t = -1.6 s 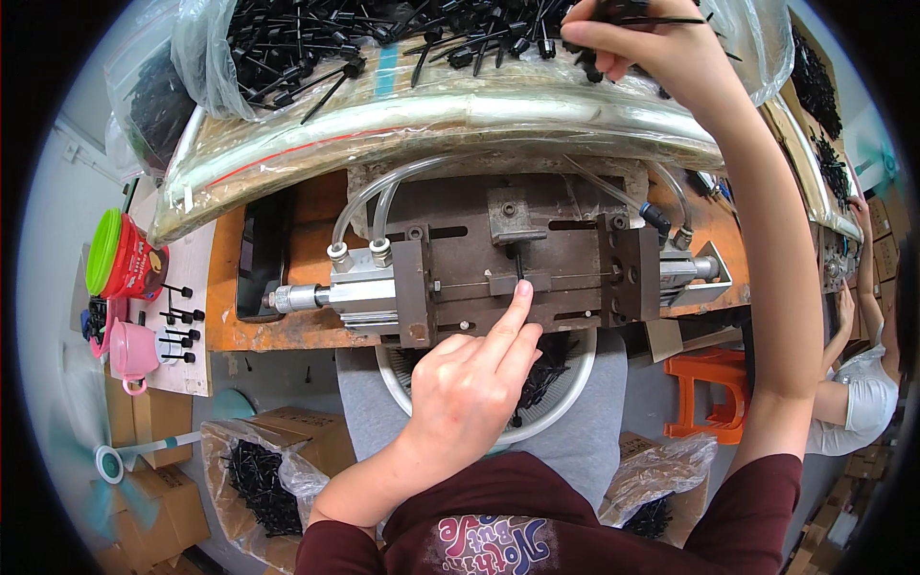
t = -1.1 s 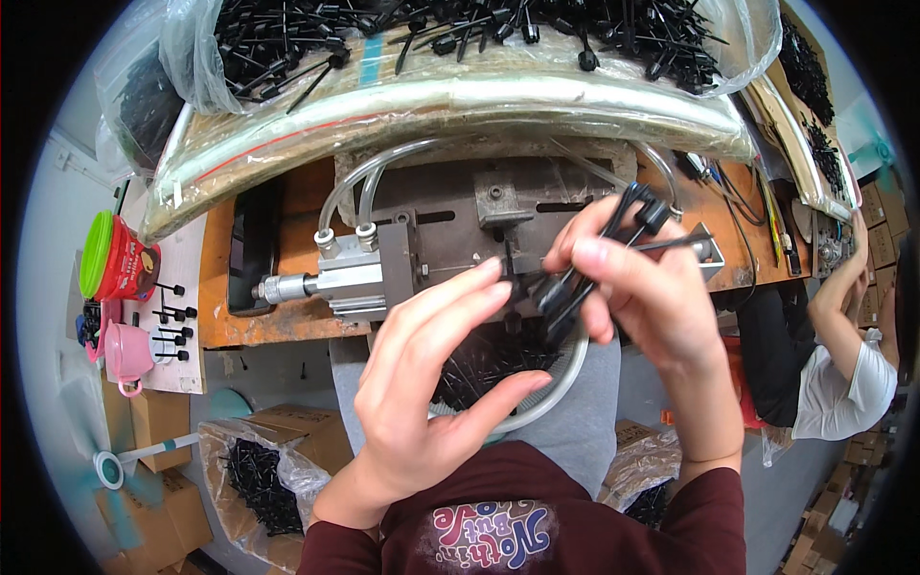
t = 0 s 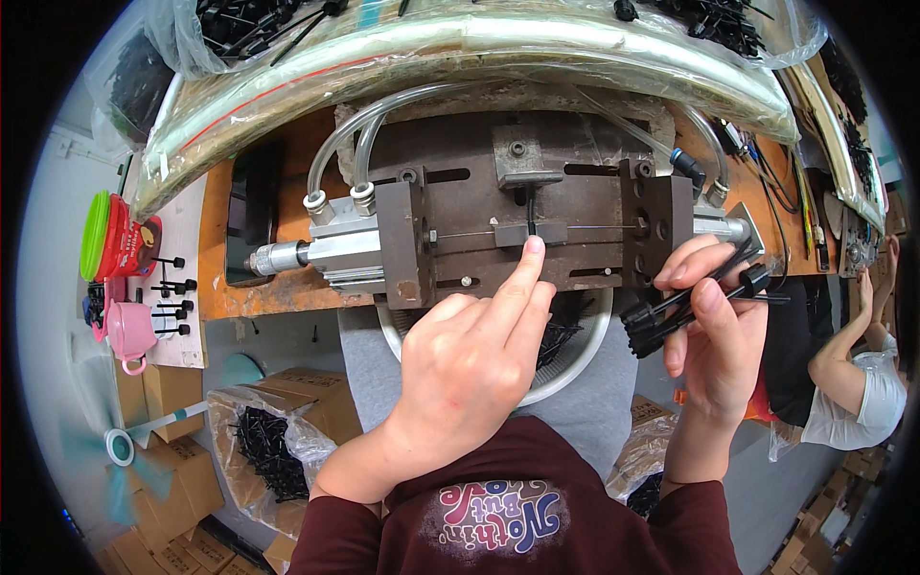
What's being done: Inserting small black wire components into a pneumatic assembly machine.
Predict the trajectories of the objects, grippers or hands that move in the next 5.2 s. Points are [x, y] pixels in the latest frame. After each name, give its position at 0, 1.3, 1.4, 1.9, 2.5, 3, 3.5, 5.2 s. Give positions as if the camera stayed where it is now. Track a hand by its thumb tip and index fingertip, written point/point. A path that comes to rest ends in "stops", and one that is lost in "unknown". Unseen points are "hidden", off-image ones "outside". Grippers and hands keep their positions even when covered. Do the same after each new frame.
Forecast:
bunch of black plastic pins: [696, 300] [650, 335] [679, 334] [680, 333] [680, 318] [725, 342] hidden hidden
black plastic pin with cap: hidden [555, 294] [522, 262] [532, 229] hidden hidden hidden hidden
black plastic pin with cap: hidden [562, 412] [532, 356] [560, 322] [538, 454] [561, 334] [567, 430] [470, 341]
black plastic pin with cap: hidden hidden hidden hidden [581, 341] [531, 229] [533, 253] hidden
black plastic pin with cap: hidden hidden hidden hidden hidden hidden [618, 326] [535, 234]
left hand: [529, 323]/[537, 288] [533, 402]/[553, 354] [519, 365]/[536, 322] [528, 322]/[536, 292] [549, 421]/[574, 391] [528, 321]/[532, 296] [587, 427]/[597, 362] [456, 363]/[494, 364]
right hand: [696, 286]/[676, 274] [627, 316]/[621, 307] [672, 311]/[662, 308] [683, 315]/[664, 313] [668, 304]/[642, 292] [672, 336]/[671, 308] [601, 331]/[606, 298] [546, 326]/[545, 306]

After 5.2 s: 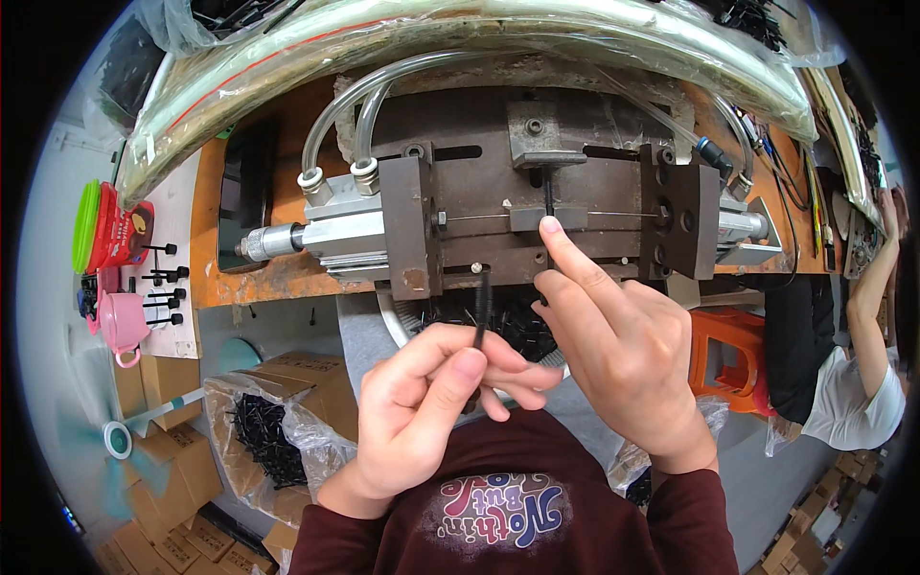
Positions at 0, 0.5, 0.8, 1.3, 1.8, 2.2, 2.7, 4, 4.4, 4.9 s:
black plastic pin with cap: [480, 328] [532, 375] [558, 366] [584, 363] [579, 372] [579, 369] [578, 375] [571, 379] [588, 348] [550, 218]
black plastic pin with cap: [549, 213] [549, 260] hidden hidden hidden hidden hidden hidden hidden hidden
left hand: [465, 352]/[505, 352] [522, 390]/[543, 364] [533, 434]/[532, 410] [536, 456]/[551, 435] [534, 454]/[546, 433] [534, 448]/[545, 427] [533, 454]/[541, 431] [533, 444]/[543, 419] [543, 430]/[555, 404] [549, 312]/[552, 284]
right hand: [558, 310]/[560, 290] [555, 320]/[535, 303] [587, 300]/[569, 299] [631, 279]/[580, 318] [619, 295]/[572, 332] [618, 295]/[572, 331] [604, 327]/[568, 348] [574, 362]/[584, 341] [598, 328]/[605, 298] outside

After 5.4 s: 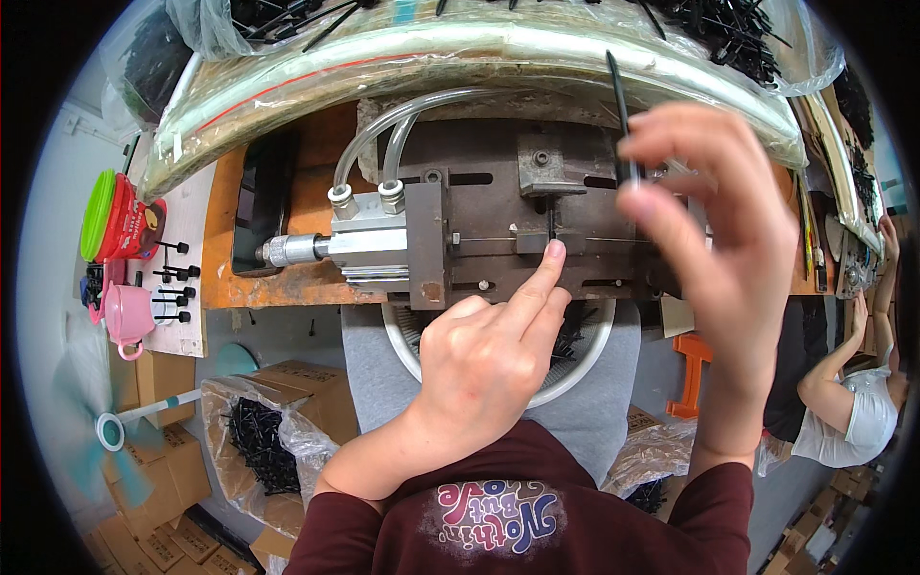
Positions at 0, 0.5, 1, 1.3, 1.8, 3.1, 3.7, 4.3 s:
black plastic pin with cap: [624, 126] [557, 267] [554, 237] [554, 263] hidden hidden hidden hidden
bunch of black plastic pins: hidden hidden hidden hidden outside [614, 366] [645, 367] [664, 377]
black plastic pin with cap: hidden hidden hidden hidden hidden hidden [544, 302] [552, 233]
left hand: [543, 326]/[553, 300] [533, 415]/[540, 383] [537, 448]/[539, 409] [532, 457]/[525, 430] [527, 464]/[519, 436] [551, 429]/[574, 386] [546, 388]/[549, 338] [551, 327]/[551, 299]
right hand: [635, 191]/[639, 144] [566, 344]/[573, 321] [558, 335]/[559, 296] [626, 30]/outside outside [596, 377]/[590, 350] [637, 368]/[658, 349] [670, 378]/[678, 358]

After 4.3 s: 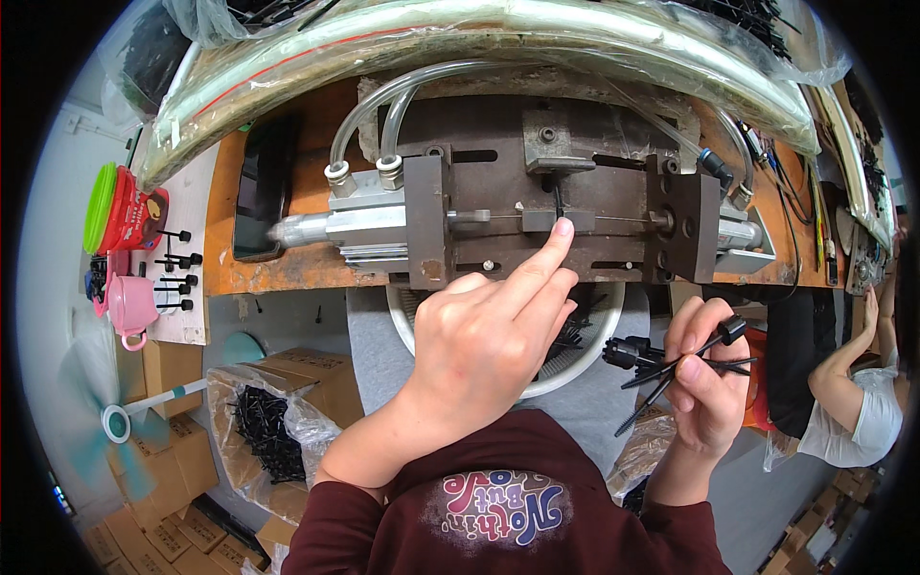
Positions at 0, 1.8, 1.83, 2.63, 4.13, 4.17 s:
bunch of black plastic pins: [676, 364] [638, 327] [638, 325] [699, 319] [688, 318] [687, 318]
left hand: [559, 310]/[558, 281] [611, 438]/[610, 387] [609, 432]/[609, 383] [550, 315]/[563, 282] stops
right hand: [682, 364]/[691, 344] [595, 360]/[610, 341] [596, 360]/[612, 337] [691, 336]/[730, 289] [741, 307]/[737, 270] [741, 308]/[736, 272]

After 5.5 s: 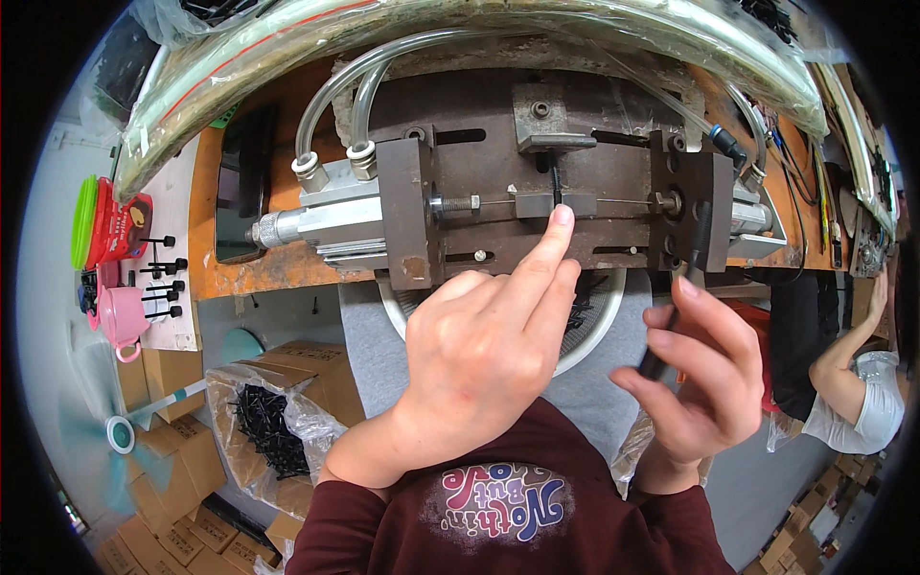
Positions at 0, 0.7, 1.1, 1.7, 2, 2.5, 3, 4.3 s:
black plastic pin with cap: [678, 295] [556, 196] [560, 214] hidden hidden hidden hidden hidden
bunch of black plastic pins: hidden hidden hidden hidden outside outside outside [671, 244]
left hand: [549, 302]/[558, 271] [518, 414]/[520, 390] [532, 411]/[540, 352] [511, 403]/[521, 367] [514, 402]/[525, 370] [518, 407]/[523, 384] [527, 408]/[532, 386] [561, 414]/[581, 373]
right hand: [602, 376]/[648, 333] [558, 298]/[558, 271] [576, 274]/[593, 216] outside outside outside outside [694, 222]/[664, 171]

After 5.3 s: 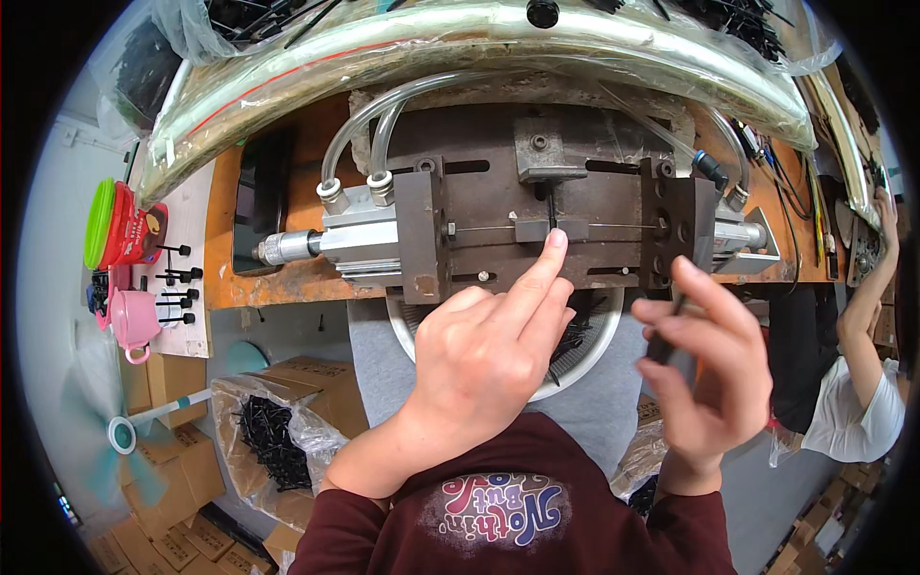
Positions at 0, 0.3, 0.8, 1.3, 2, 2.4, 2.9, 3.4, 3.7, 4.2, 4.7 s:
black plastic pin with cap: [671, 319] [602, 269] [552, 219] [545, 267] hidden hidden hidden hidden hidden hidden hidden
bunch of black plastic pins: hidden hidden hidden hidden outside outside outside [684, 259] [653, 328] [736, 269] [709, 321]
black plastic pin with cap: hidden hidden hidden hidden hidden hidden hidden [554, 257] [562, 349] [542, 251] [552, 219]
left hand: [555, 317]/[554, 292] [553, 338]/[553, 309] [539, 445]/[534, 404] [536, 446]/[530, 415] [533, 442]/[528, 416] [530, 438]/[524, 416] [529, 434]/[528, 413] [520, 335]/[503, 189] [527, 387]/[537, 312] [548, 348]/[546, 317] [555, 313]/[556, 283]
right hand: [636, 360]/[678, 311] [596, 343]/[599, 315] [566, 316]/[561, 289] outside outside outside unknown

